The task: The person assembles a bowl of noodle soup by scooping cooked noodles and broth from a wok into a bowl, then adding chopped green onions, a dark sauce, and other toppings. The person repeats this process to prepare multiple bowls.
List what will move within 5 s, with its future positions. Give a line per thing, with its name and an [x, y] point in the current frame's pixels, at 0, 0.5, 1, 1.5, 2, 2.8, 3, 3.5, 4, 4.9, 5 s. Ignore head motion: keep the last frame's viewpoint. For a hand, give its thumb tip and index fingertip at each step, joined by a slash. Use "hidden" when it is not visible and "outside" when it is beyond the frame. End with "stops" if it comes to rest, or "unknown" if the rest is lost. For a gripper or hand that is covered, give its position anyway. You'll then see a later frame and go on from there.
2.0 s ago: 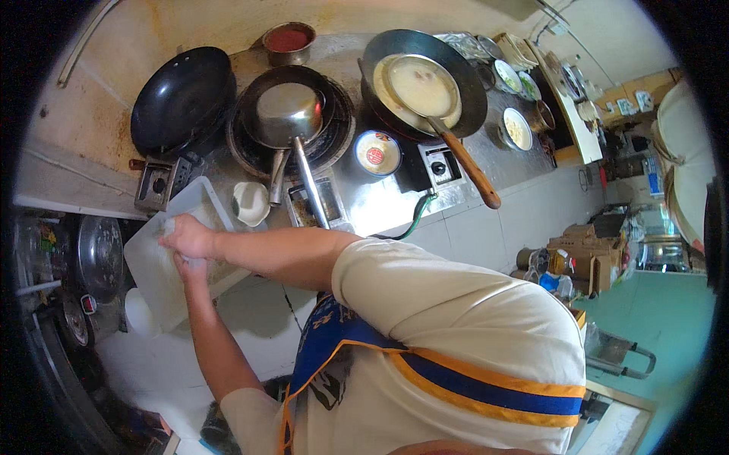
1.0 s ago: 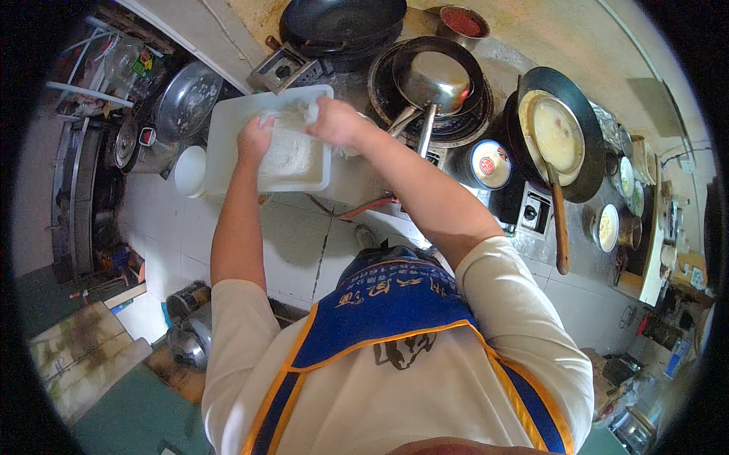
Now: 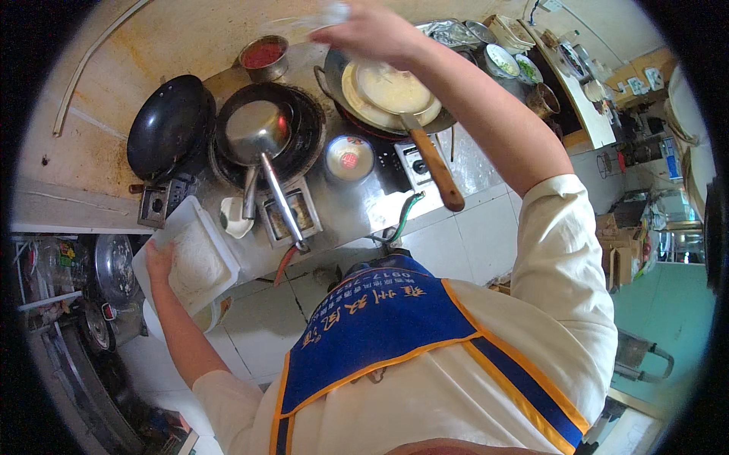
mesh strainer with wooden handle: [399, 100] [399, 100] [399, 99] [403, 93] [403, 93] [403, 93] [403, 93] [415, 95] [414, 96] [400, 94] [400, 94]
blue-rimmed white serving bowl: [513, 116] [513, 116] [513, 116] [503, 121] [501, 113] [493, 99] stops
handful of glass noodles: [331, 16] [399, 78] hidden hidden hidden hidden hidden hidden hidden hidden hidden
left hand: [167, 240]/[157, 242] [386, 153]/[388, 158] [411, 166]/[415, 159] [462, 151]/[457, 151] [472, 76]/[461, 64] [474, 141]/[468, 143] [430, 188]/[430, 191] [471, 160]/[452, 149] [463, 169]/[450, 156] [471, 63]/[463, 54] [465, 60]/[458, 54]
right hand: [308, 48]/[319, 45] [414, 68]/[418, 52] [517, 134]/[522, 131] [518, 138]/[512, 138] [511, 128]/[501, 127] [503, 120]/[494, 123] [506, 120]/[494, 126] [503, 128]/[490, 135] [506, 134]/[497, 136] [498, 117]/[488, 118] [497, 118]/[487, 119]

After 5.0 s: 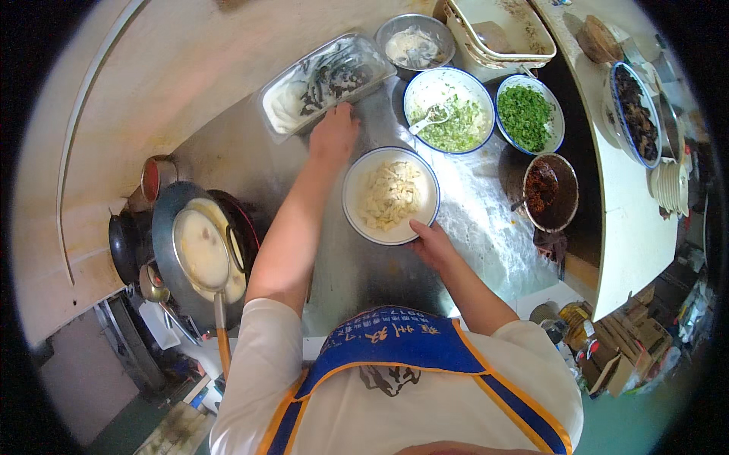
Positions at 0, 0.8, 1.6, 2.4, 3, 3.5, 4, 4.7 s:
blue-rimmed white serving bowl: [391, 196] [370, 153] [370, 152] [364, 151] [363, 151] [382, 183] [394, 199] [394, 199]
long metal spoon: [336, 93] [346, 77] [362, 80] [340, 93] [326, 125] [349, 203] [363, 204] [371, 206]
left hand: [354, 118]/[345, 106] [345, 91]/[348, 93] [357, 104]/[357, 102] [310, 119]/[317, 117] [267, 171]/[279, 166] [314, 211]/[320, 212] [325, 210]/[331, 209] [343, 240]/[351, 228]
right hand: [411, 221]/[408, 209] [383, 184]/[381, 174] [383, 180]/[380, 171] [383, 179]/[382, 170] [381, 177]/[382, 166] [395, 206]/[392, 192] [411, 256]/[405, 251] [401, 279]/[403, 296]

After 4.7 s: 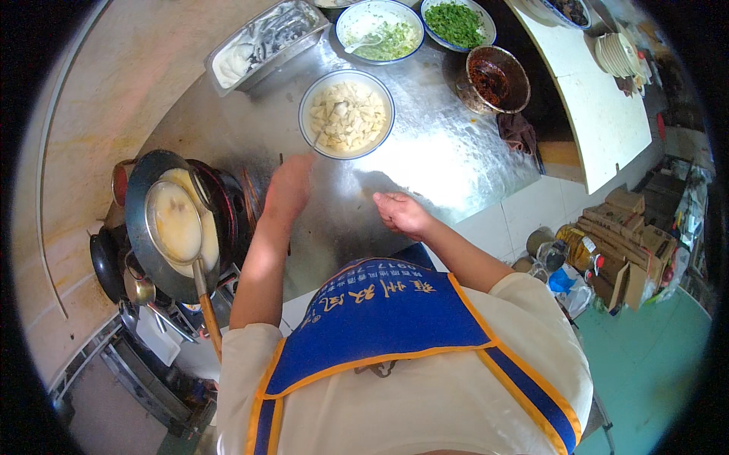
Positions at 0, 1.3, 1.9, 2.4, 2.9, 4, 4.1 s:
long metal spoon: [326, 127] [318, 122] [288, 15] hidden hidden hidden hidden
left hand: [306, 168]/[312, 156] [278, 152]/[283, 138] [304, 44]/[289, 26] outside outside outside outside
right hand: [374, 193]/[381, 212] [387, 163]/[391, 181] outside outside outside outside outside

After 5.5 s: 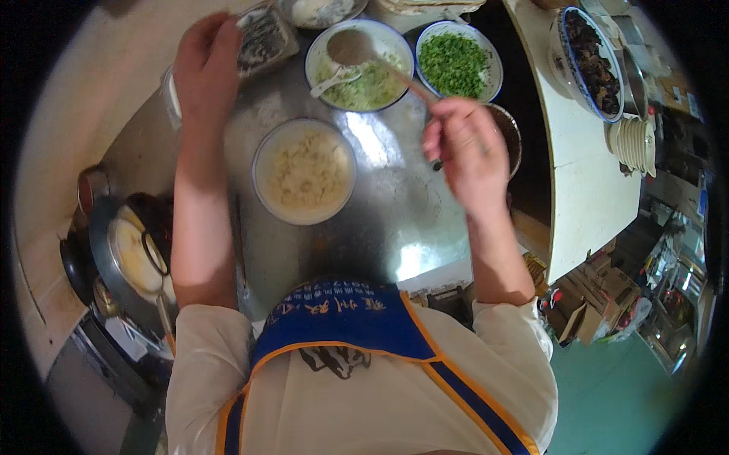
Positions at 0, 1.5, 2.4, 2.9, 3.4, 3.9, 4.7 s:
blue-rimmed white serving bowl: [303, 171] [306, 165] [265, 315] [266, 328] [254, 343] [251, 342] [249, 346]
left hand: [230, 27]/[232, 19] [201, 353]/[205, 341] [173, 365]/[181, 361] [173, 363]/[179, 356] [174, 368]/[179, 359] [175, 365]/[180, 359] [176, 371]/[181, 364]
right hand: [451, 120]/[433, 116] [340, 180]/[346, 163] [306, 309]/[304, 280] [311, 321]/[306, 286] [309, 331]/[296, 292] [305, 329]/[293, 292] [303, 331]/[291, 294]

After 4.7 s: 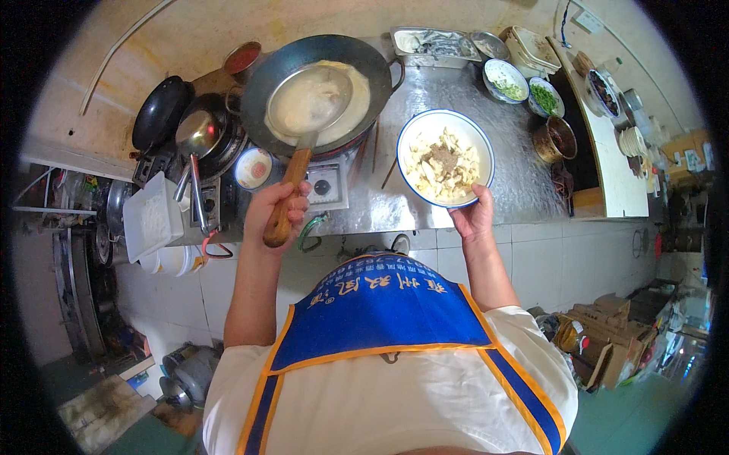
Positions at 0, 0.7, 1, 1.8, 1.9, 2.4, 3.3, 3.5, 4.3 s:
mesh strainer with wooden handle: [309, 116] [312, 117] [305, 112] [313, 74] [318, 75] [293, 43] [320, 119] [314, 120] hidden
blue-rimmed white serving bowl: [445, 158] [443, 159] [434, 144] [388, 103] [382, 99] [411, 86] [493, 153] [498, 142] [498, 142]
left hand: [290, 183]/[302, 182] [292, 182]/[304, 182] [276, 190]/[291, 185] [279, 289]/[267, 232] [284, 285]/[265, 233] [305, 265]/[280, 222] [289, 191]/[306, 185] [297, 173]/[324, 175] [453, 286]/[449, 291]
right hand: [474, 184]/[460, 168] [473, 182]/[458, 167] [460, 166]/[447, 155] [402, 111]/[397, 101] [399, 111]/[396, 98] [432, 107]/[419, 93] [494, 178]/[493, 181] [511, 222]/[514, 222] outside

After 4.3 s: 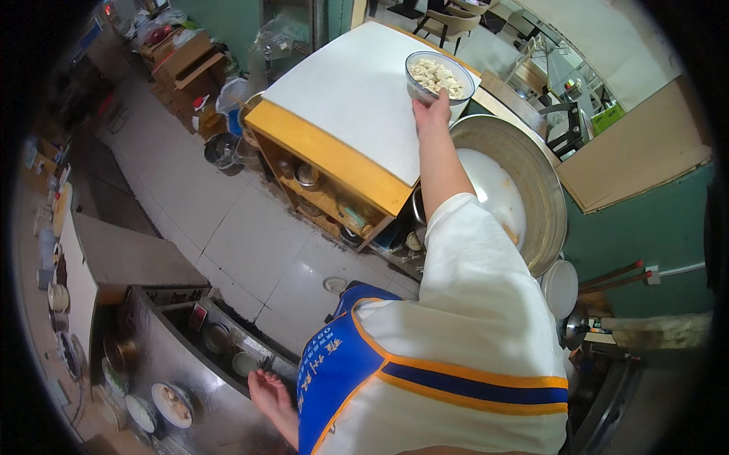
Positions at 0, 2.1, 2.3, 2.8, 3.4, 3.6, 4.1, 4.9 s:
blue-rimmed white serving bowl: [172, 404] [172, 404] [172, 404] [172, 404] [144, 385] [136, 380] [126, 364] [124, 364]
blue-rimmed white serving bowl: [439, 78] outside outside [203, 423] [194, 422] stops
left hand: [250, 372]/[256, 372] outside outside [262, 449]/[261, 446] [165, 413]/[168, 414] [140, 400]/[143, 406] [134, 399]/[136, 400] [136, 389]/[139, 388]
right hand: [436, 91]/[435, 93] outside outside [208, 389]/[210, 388] [160, 362]/[162, 358] [154, 358]/[155, 356] [144, 345]/[149, 341] [142, 346]/[147, 342]

